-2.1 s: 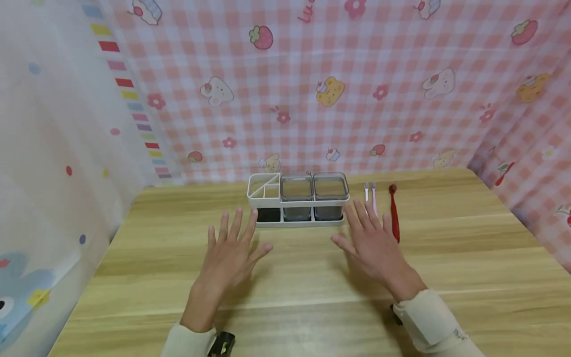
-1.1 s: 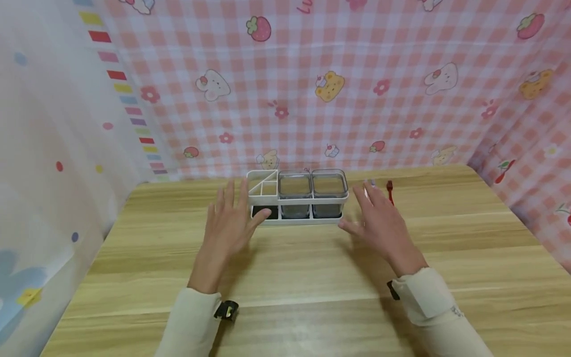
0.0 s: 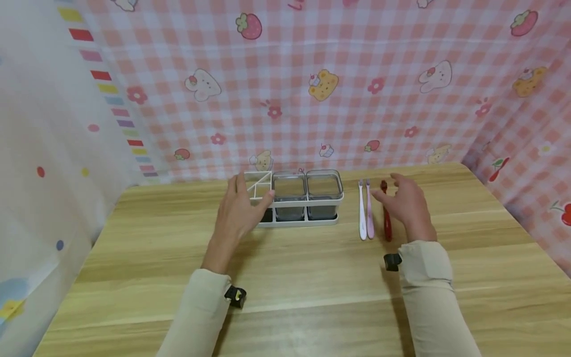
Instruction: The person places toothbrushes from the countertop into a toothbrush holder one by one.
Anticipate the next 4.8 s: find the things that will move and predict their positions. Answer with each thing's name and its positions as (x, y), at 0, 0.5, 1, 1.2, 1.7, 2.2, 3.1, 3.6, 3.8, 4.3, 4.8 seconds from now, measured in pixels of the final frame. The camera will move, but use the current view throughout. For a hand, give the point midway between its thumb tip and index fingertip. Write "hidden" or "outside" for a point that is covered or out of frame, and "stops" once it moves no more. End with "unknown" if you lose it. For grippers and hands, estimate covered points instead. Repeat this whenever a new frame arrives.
red toothbrush: (386, 211) (386, 211) (385, 209) (384, 211) (385, 210) (386, 208) (378, 187) (364, 173) (362, 166) (345, 147) (312, 140)
right hand: (376, 183) (377, 186) (377, 197) (377, 202) (380, 199) (382, 193) (382, 174) (371, 161) (371, 155) (356, 138) (326, 133)

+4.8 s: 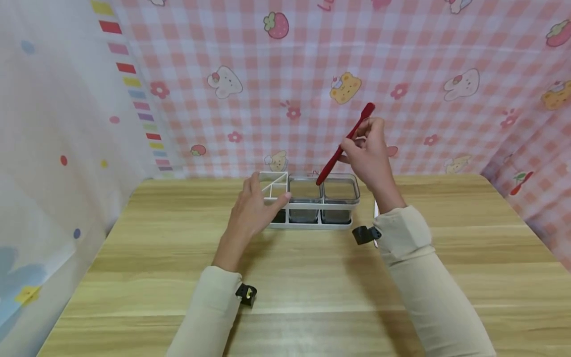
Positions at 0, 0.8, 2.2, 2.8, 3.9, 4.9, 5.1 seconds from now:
red toothbrush: (345, 144) (316, 143) (299, 150) (295, 154) (287, 170) (284, 182) (284, 182)
right hand: (346, 137) (316, 135) (298, 142) (294, 147) (284, 164) (283, 178) (284, 178)

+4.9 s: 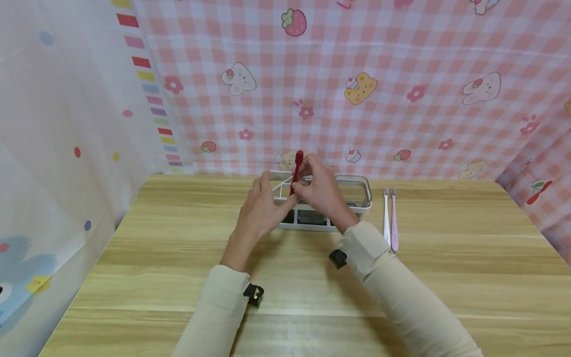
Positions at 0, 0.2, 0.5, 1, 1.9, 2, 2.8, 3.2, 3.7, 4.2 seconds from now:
right hand: (293, 178) (294, 178) (294, 178) (297, 174) (324, 168) (330, 168) (359, 162) (379, 165) (385, 178) (386, 200)

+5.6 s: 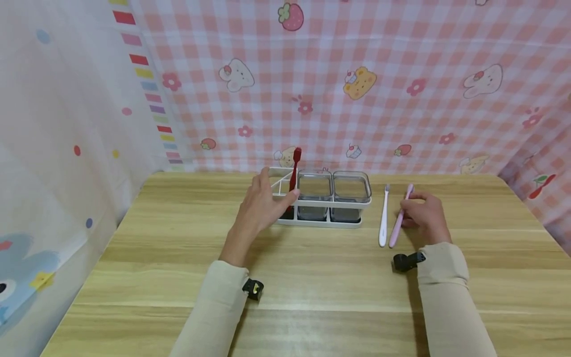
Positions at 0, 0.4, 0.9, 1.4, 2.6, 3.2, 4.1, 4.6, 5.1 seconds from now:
pink toothbrush: (401, 215) (405, 208) (405, 189) (402, 172) (377, 144) (339, 146) (317, 152) (311, 153) (306, 155)
right hand: (395, 200) (402, 195) (406, 175) (406, 160) (386, 132) (355, 134) (332, 141) (326, 140) (320, 141)

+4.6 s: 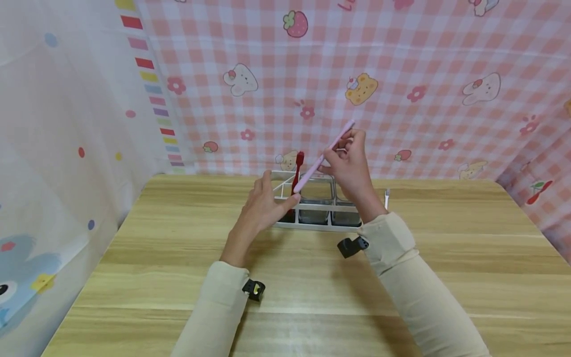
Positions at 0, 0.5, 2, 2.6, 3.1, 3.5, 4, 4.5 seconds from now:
pink toothbrush: (324, 157) (319, 159) (307, 167) (303, 172) (299, 178) (296, 185) stops
right hand: (329, 144) (322, 146) (307, 158) (302, 164) (300, 170) (298, 177) (296, 178) (304, 171)

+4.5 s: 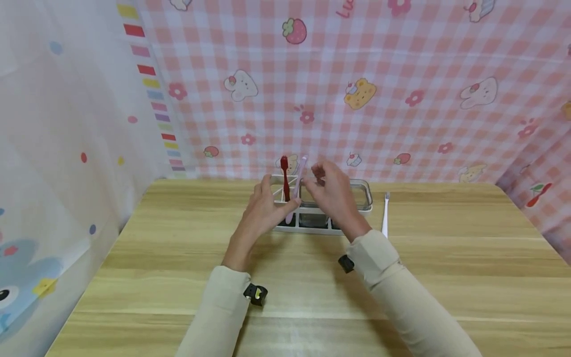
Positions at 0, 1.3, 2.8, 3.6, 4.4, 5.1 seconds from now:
right hand: (304, 175) (353, 163) (374, 180) (374, 213) (379, 209) (388, 203)

